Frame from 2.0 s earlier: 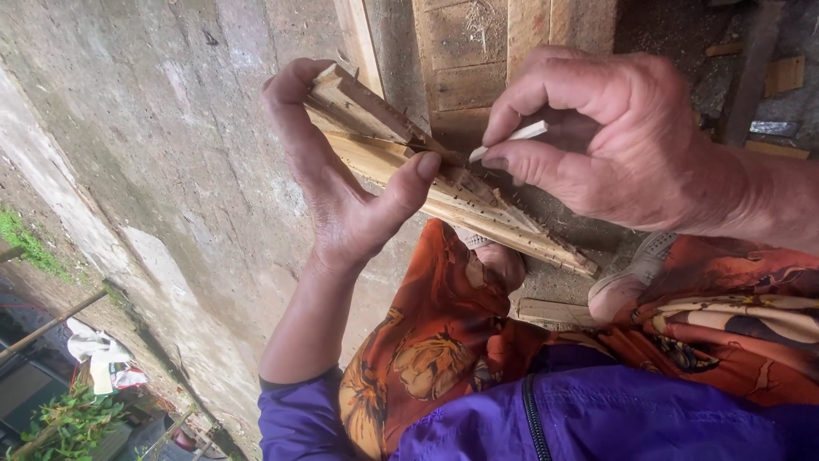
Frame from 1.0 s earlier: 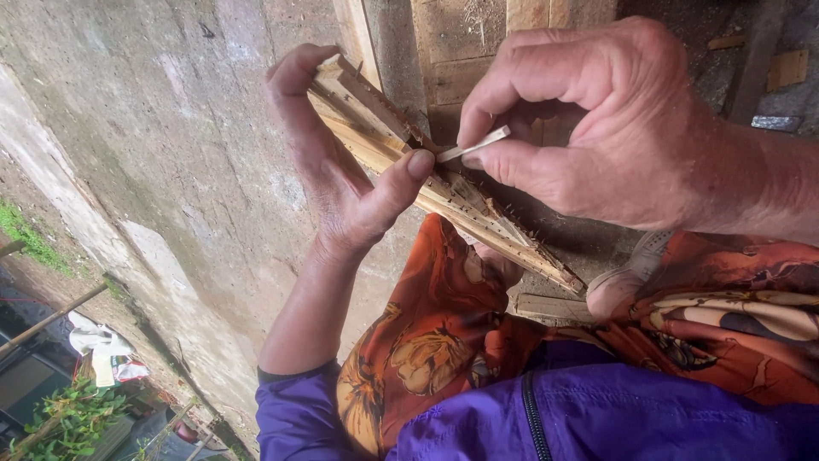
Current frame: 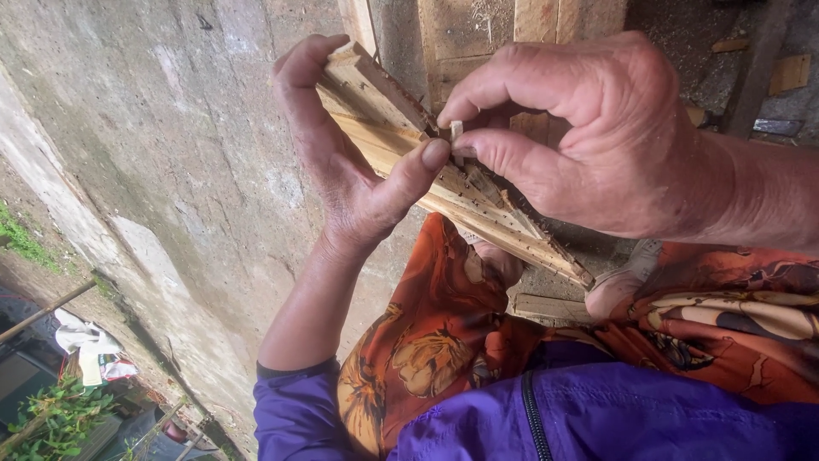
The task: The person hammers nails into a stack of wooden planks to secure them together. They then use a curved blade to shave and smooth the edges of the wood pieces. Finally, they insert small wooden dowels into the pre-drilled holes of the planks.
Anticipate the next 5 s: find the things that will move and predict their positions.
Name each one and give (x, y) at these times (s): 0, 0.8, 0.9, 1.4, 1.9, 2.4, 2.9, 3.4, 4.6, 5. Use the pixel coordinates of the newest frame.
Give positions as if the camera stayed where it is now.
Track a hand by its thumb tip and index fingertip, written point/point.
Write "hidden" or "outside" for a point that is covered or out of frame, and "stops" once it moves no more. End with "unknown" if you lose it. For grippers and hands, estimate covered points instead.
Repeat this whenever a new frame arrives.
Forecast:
nailed wooden plank panel: (442, 183) (439, 185) (438, 185) (442, 94) outside stops
small wooden dowel: (457, 138) (443, 126) (445, 127) outside outside (699, 65) outside hidden outside outside
curved dark blade (sickle): hidden hidden hidden hidden outside outside outside outside outside (414, 432)
left hand: (437, 144)/(339, 41) (444, 141)/(340, 40) (447, 144)/(341, 39) outside outside (660, 102)/(676, 86) outside outside outside outside
right hand: (467, 141)/(464, 126) (462, 133)/(441, 92) (465, 135)/(451, 102) outside outside outside outside outside outside outside

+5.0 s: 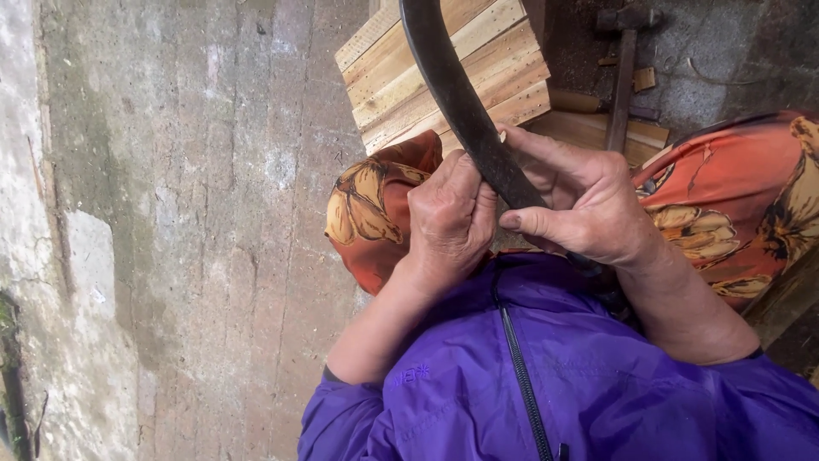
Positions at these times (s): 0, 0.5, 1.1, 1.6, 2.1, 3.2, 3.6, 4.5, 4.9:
small wooden dowel: (499, 137) (504, 144) (502, 168) (500, 177) (504, 183) (504, 184) (505, 180) (535, 245) (504, 178)
curved dark blade (sickle): (458, 102) (460, 112) (444, 120) (427, 130) (432, 134) (439, 129) (439, 127) (630, 90) (443, 131)
left hand: (495, 172)/(500, 142) (483, 176)/(495, 174) (492, 211)/(502, 191) (483, 194)/(497, 189) (489, 201)/(504, 190) (489, 190)/(502, 173) (490, 195)/(503, 176) (515, 235)/(527, 224) (488, 195)/(495, 195)
right hand: (513, 230)/(506, 131) (508, 231)/(510, 132) (512, 230)/(513, 147) (514, 267)/(501, 152) (514, 271)/(500, 166) (524, 265)/(502, 165) (524, 266)/(504, 162) (603, 144)/(621, 79) (525, 267)/(508, 164)

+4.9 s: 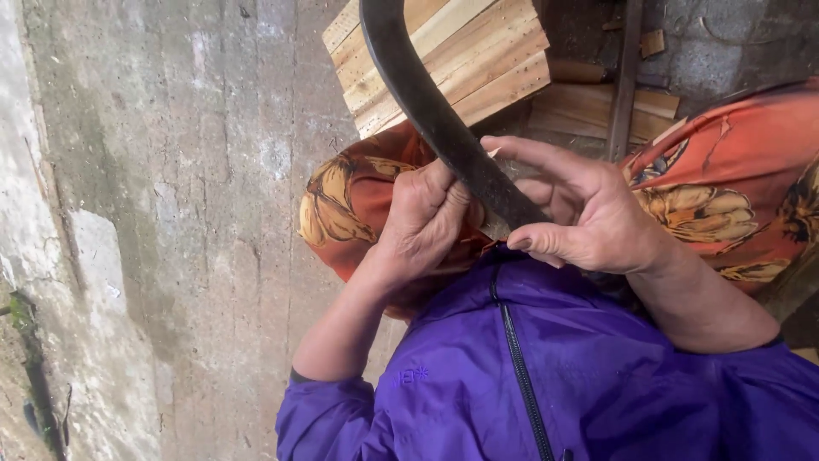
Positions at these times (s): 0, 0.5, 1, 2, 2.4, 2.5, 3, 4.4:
small wooden dowel: (491, 154) (492, 160) (506, 147) (462, 180) (486, 154) (484, 156) (493, 226) (522, 159)
curved dark blade (sickle): (422, 105) (419, 110) (433, 99) (591, 65) (426, 109) (423, 110) (603, 59) (442, 90)
left hand: (475, 173)/(483, 172) (478, 191)/(492, 163) (479, 173)/(492, 177) (472, 196)/(478, 204) (467, 175)/(488, 178) (465, 175)/(486, 179) (487, 225)/(478, 254) (503, 160)/(516, 141)
right hand: (516, 248)/(493, 137) (520, 252)/(499, 154) (533, 239)/(512, 124) (588, 142)/(615, 32) (512, 246)/(489, 152) (510, 247)/(488, 151) (593, 138)/(606, 48) (550, 252)/(525, 150)

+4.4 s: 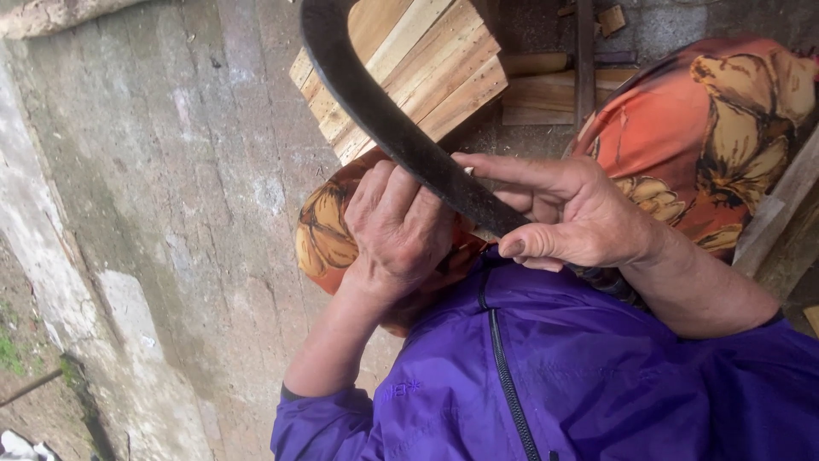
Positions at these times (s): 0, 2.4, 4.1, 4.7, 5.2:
nailed wooden plank panel: (403, 67) (403, 67) (369, 94) (339, 55) (313, 18)
small wooden dowel: (467, 170) (409, 91) outside outside (358, 17)
curved dark blade (sickle): (377, 115) outside outside outside hidden
left hand: (451, 173)/(457, 155) (401, 101)/(405, 92) outside outside outside
right hand: (511, 257)/(469, 161) outside outside outside (366, 20)/(355, 11)

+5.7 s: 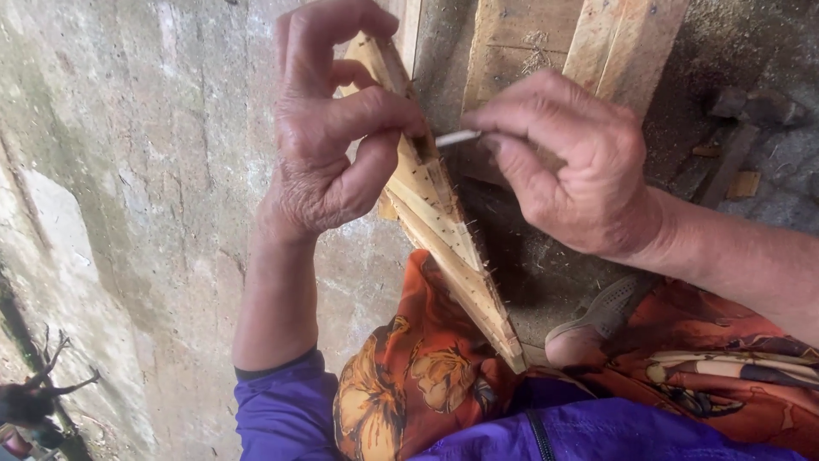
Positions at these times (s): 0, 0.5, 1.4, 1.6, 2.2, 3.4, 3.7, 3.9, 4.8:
nailed wooden plank panel: (429, 205) (426, 202) (444, 180) (450, 176) (462, 177) (466, 170) (478, 156) (494, 138) (498, 135)
small wooden dowel: (458, 137) (438, 118) (474, 60) (477, 57) (462, 56) (461, 50) (490, 30) hidden hidden
left hand: (396, 118)/(425, 124) (391, 128)/(412, 107) (453, 123)/(454, 70) (461, 111)/(450, 32) (467, 115)/(444, 32) (475, 100)/(453, 18) (507, 81)/(479, 7) (556, 64)/outside (610, 62)/(629, 2)
right hand: (486, 128)/(473, 123) (456, 121)/(452, 107) (468, 59)/(478, 29) (468, 58)/(476, 32) (473, 71)/(463, 48) (472, 56)/(458, 48) (506, 44)/(495, 38) (561, 22)/outside (629, 43)/(632, 22)

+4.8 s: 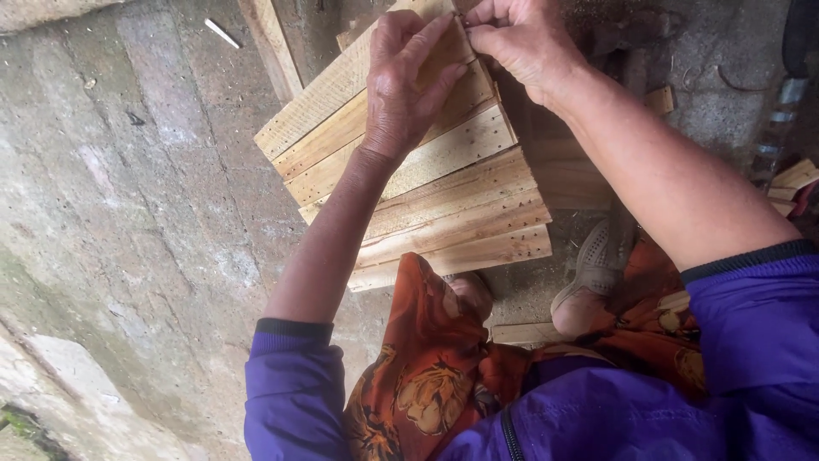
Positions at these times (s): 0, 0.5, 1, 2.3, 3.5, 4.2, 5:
left hand: (461, 65)/(446, 15) (465, 66)/(448, 19) (464, 67)/(445, 21) (464, 68)/(437, 16) (443, 69)/(454, 19) (459, 72)/(474, 8) (461, 76)/(478, 7)

